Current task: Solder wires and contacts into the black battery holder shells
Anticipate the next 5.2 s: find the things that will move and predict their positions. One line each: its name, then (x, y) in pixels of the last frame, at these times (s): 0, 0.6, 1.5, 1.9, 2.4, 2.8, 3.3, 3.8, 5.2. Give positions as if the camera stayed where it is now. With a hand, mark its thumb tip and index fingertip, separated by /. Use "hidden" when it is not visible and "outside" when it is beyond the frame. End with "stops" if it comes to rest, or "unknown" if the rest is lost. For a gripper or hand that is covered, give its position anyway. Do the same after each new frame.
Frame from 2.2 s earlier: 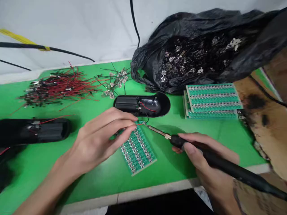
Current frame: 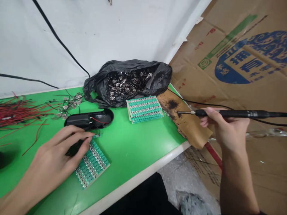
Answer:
black soldering iron: (226, 113) (217, 118) (154, 148) (154, 149) (150, 147) (147, 147) (147, 148) (147, 148) (152, 144)
silver solder wire: outside outside outside (79, 189) (95, 146) (98, 144) (99, 144) (98, 144) hidden
left hand: (91, 142)/(94, 139) (95, 145)/(100, 138) unknown
right hand: (205, 107)/(204, 110) (200, 112)/(197, 114) (141, 147)/(138, 141) (140, 146)/(137, 141) (141, 145)/(135, 138) (142, 145)/(136, 139) (141, 145)/(135, 139) (141, 145)/(136, 139) (143, 139)/(139, 134)

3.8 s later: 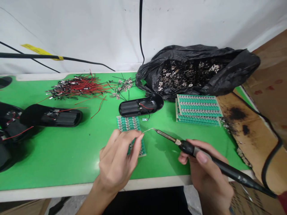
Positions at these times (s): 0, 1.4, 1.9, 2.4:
right hand: (199, 151)/(189, 140) (195, 143)/(189, 135) (195, 142)/(189, 135) (200, 142)/(193, 134)

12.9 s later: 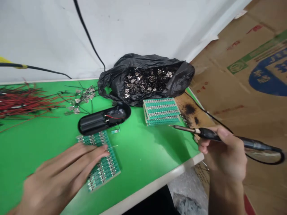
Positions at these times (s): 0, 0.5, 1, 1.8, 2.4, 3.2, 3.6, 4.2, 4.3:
black soldering iron: (222, 137) (164, 155) (161, 155) (161, 155) (160, 156) (163, 151) (167, 150) (175, 149) (175, 149)
silver solder wire: (112, 147) (110, 147) (111, 144) (111, 145) (112, 145) (110, 141) (99, 142) (128, 174) (124, 178)
left hand: (99, 159)/(107, 152) (100, 155)/(101, 153) (104, 154)/(103, 155) (104, 154)/(102, 154) (105, 154)/(102, 154) (101, 150)/(101, 145) (83, 159)/(94, 147) (109, 192)/(121, 176) (106, 193)/(114, 177)
right hand: (213, 127)/(205, 135) (162, 152)/(154, 145) (159, 152)/(151, 145) (160, 152)/(151, 144) (157, 152)/(149, 145) (159, 145)/(152, 142) (160, 143)/(153, 140) (172, 140)/(165, 139) (172, 141)/(164, 139)

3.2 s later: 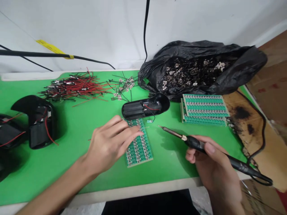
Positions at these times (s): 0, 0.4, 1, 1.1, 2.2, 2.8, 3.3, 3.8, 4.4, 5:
black soldering iron: (210, 150) (214, 151) (224, 152) (223, 153) (219, 154) (218, 154) (216, 154) (202, 157) (211, 151) (223, 152)
silver solder wire: (147, 127) (139, 126) (162, 161) (159, 164) hidden hidden hidden hidden hidden hidden
red wire with metal contact: hidden hidden hidden hidden hidden (92, 102) (100, 119) (108, 110) (148, 128) (156, 122)
left hand: (138, 134)/(140, 130) (127, 137)/(135, 129) (145, 170)/(156, 161) (143, 170)/(151, 160) (85, 120)/(80, 116) (88, 110)/(85, 109) (97, 118)/(99, 119) (99, 109)/(105, 113) (138, 129)/(143, 127) (148, 127)/(151, 125)
right hand: (205, 143)/(192, 138) (205, 141)/(193, 136) (222, 142)/(209, 139) (221, 143)/(208, 139) (214, 146)/(201, 139) (211, 146)/(200, 139) (210, 145)/(198, 139) (190, 147)/(183, 136) (203, 143)/(194, 136) (220, 143)/(208, 137)

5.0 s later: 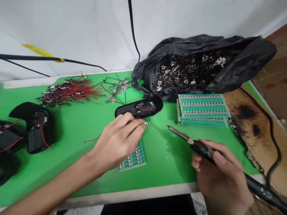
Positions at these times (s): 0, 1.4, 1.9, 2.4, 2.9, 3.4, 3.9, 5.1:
black soldering iron: (218, 159) (206, 167) (185, 161) (179, 164) stops
red wire with metal contact: (149, 125) (134, 137) (126, 131) stops
left hand: (141, 130)/(145, 128) (125, 141)/(129, 139) (107, 135)/(119, 136) (107, 139)/(120, 134) (110, 138)/(123, 134) (110, 137)/(122, 135) (111, 137)/(122, 134) (112, 140)/(122, 136)
right hand: (215, 149)/(203, 142) (201, 158)/(188, 148) (177, 152)/(171, 148) (170, 156)/(166, 151) (167, 153)/(167, 151) (166, 154)/(166, 151) stops

